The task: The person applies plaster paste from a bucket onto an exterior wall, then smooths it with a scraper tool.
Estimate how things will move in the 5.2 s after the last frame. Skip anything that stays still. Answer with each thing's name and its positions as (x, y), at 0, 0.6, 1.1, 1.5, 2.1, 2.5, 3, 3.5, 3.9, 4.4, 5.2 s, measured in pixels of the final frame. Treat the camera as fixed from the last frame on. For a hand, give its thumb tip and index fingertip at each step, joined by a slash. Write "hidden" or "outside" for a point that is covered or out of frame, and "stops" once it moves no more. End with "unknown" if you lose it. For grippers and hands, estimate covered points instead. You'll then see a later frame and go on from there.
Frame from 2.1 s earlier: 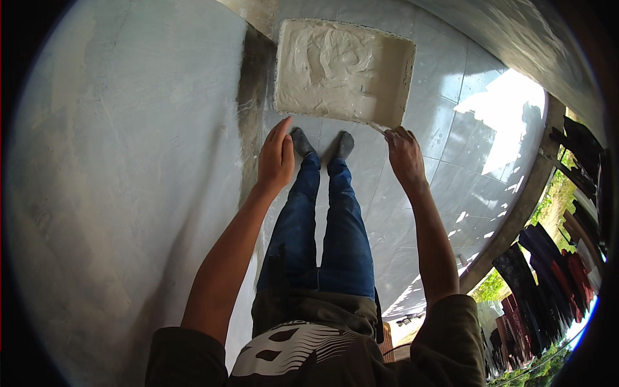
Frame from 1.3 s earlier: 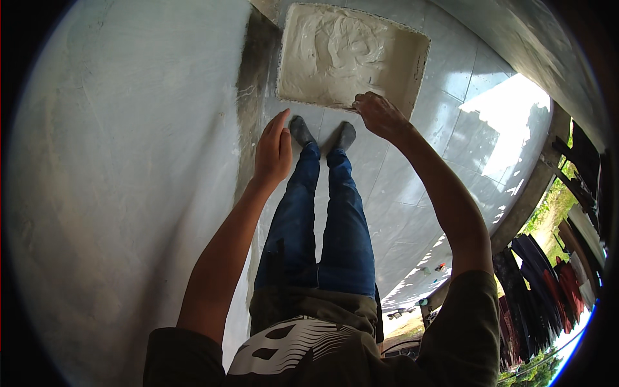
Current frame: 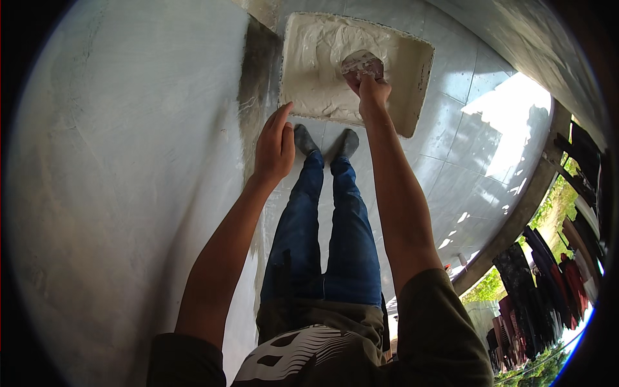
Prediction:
pink plastic plaster scraper: (363, 69) (360, 48) (336, 38) (322, 46) (343, 116) (304, 350) hidden hidden hidden hidden hidden
left hand: (286, 124)/(291, 104) (273, 128)/(278, 110) (266, 129)/(272, 109) (259, 129)/(264, 107) (220, 190)/(205, 135) unknown
right hand: (359, 71)/(363, 70) (358, 48)/(356, 46) (336, 42)/(332, 39) (327, 52)/(321, 50) (355, 124)/(332, 106) (353, 352)/(280, 332) unknown

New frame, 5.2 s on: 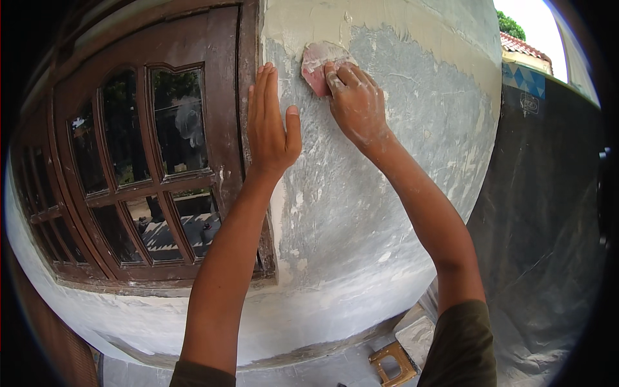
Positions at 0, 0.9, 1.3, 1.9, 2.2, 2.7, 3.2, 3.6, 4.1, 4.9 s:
pink plastic plaster scraper: (325, 67) (353, 30) (351, 59) (355, 32) (332, 101) (328, 94) (325, 87) (328, 36) (334, 18) (323, 88)
right hand: (336, 85)/(326, 63) (364, 51)/(359, 35) (360, 82)/(352, 63) (362, 53)/(359, 37) (341, 115)/(336, 96) (335, 115)/(331, 94) (331, 106)/(327, 90) (340, 54)/(331, 33) (345, 34)/(339, 17) (335, 108)/(325, 86)

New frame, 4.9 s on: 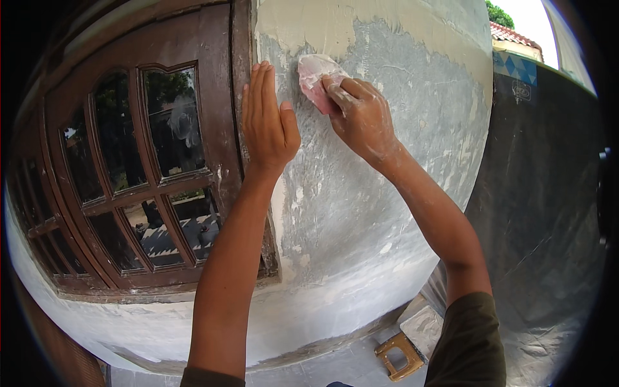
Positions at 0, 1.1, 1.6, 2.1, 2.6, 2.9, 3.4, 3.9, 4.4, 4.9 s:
pink plastic plaster scraper: (321, 81) (340, 79) (345, 86) (337, 89) (328, 98) (332, 19) (320, 17) (336, 18) (346, 25) (348, 39)
right hand: (333, 101)/(323, 79) (351, 95)/(345, 79) (350, 114)/(343, 89) (344, 111)/(337, 87) (337, 112)/(332, 89) (344, 36)/(339, 19) (337, 34)/(329, 14) (348, 35)/(342, 17) (359, 47)/(351, 22) (357, 62)/(351, 43)

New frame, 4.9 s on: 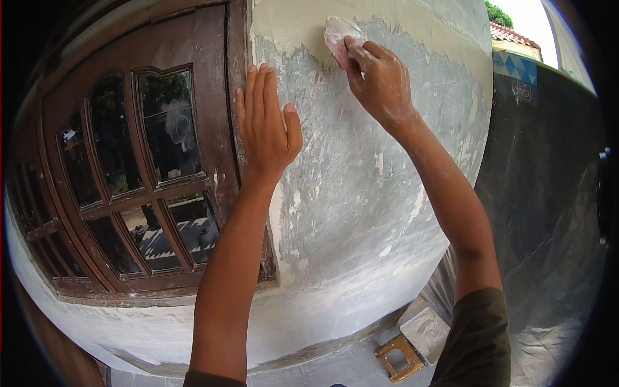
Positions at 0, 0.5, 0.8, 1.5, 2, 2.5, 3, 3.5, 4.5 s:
pink plastic plaster scraper: (343, 41) (347, 73) (344, 33) (333, 95) (335, 81) (322, 68) (320, 54) (335, 45) (350, 23)
right hand: (353, 64)/(346, 44) (352, 98)/(347, 80) (356, 52)/(351, 35) (341, 116)/(335, 96) (344, 99)/(336, 78) (333, 85)/(326, 65) (333, 70)/(327, 51) (347, 62)/(342, 45) (362, 42)/(356, 28)

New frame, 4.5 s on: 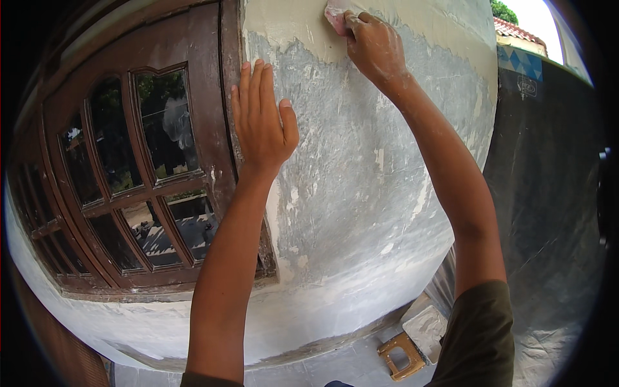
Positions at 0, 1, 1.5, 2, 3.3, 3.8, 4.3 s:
pink plastic plaster scraper: (341, 15) (340, 41) (337, 40) (332, 31) (307, 45) (327, 43) (341, 33)
right hand: (354, 34)/(348, 20) (350, 66)/(342, 40) (345, 65)/(340, 39) (340, 58)/(334, 34) (318, 62)/(313, 42) (337, 61)/(331, 40) (350, 51)/(345, 31)

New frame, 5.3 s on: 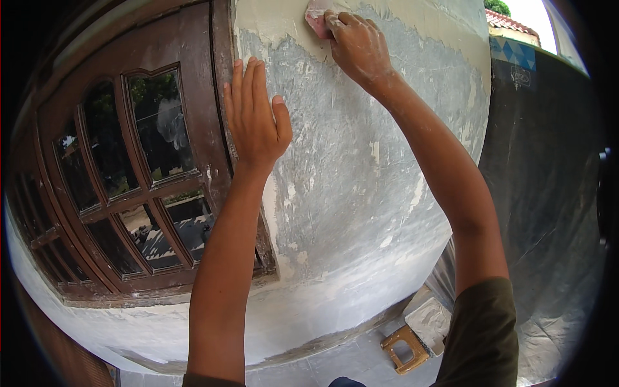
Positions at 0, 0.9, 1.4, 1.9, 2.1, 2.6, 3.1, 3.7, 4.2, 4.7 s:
pink plastic plaster scraper: (324, 17) (441, 233) (461, 291) (445, 331) (432, 339) (411, 347) (411, 362) (432, 354) (424, 333) (436, 337)
left hand: (276, 97)/(261, 61) (392, 215)/(386, 185) (449, 270)/(448, 254) (437, 304)/(437, 294) (427, 313)/(428, 305) (410, 324)/(411, 318) (407, 328)/(409, 322) (405, 326)/(407, 320) unknown
right hand: (337, 33)/(329, 14) (442, 237)/(438, 233) (463, 291)/(459, 288) (442, 332)/(440, 332) (431, 343)/(431, 340) (407, 352)/(407, 351) (410, 363)/(409, 363) (433, 353)/(431, 353) (429, 337)/(427, 337) (438, 341)/(438, 341)

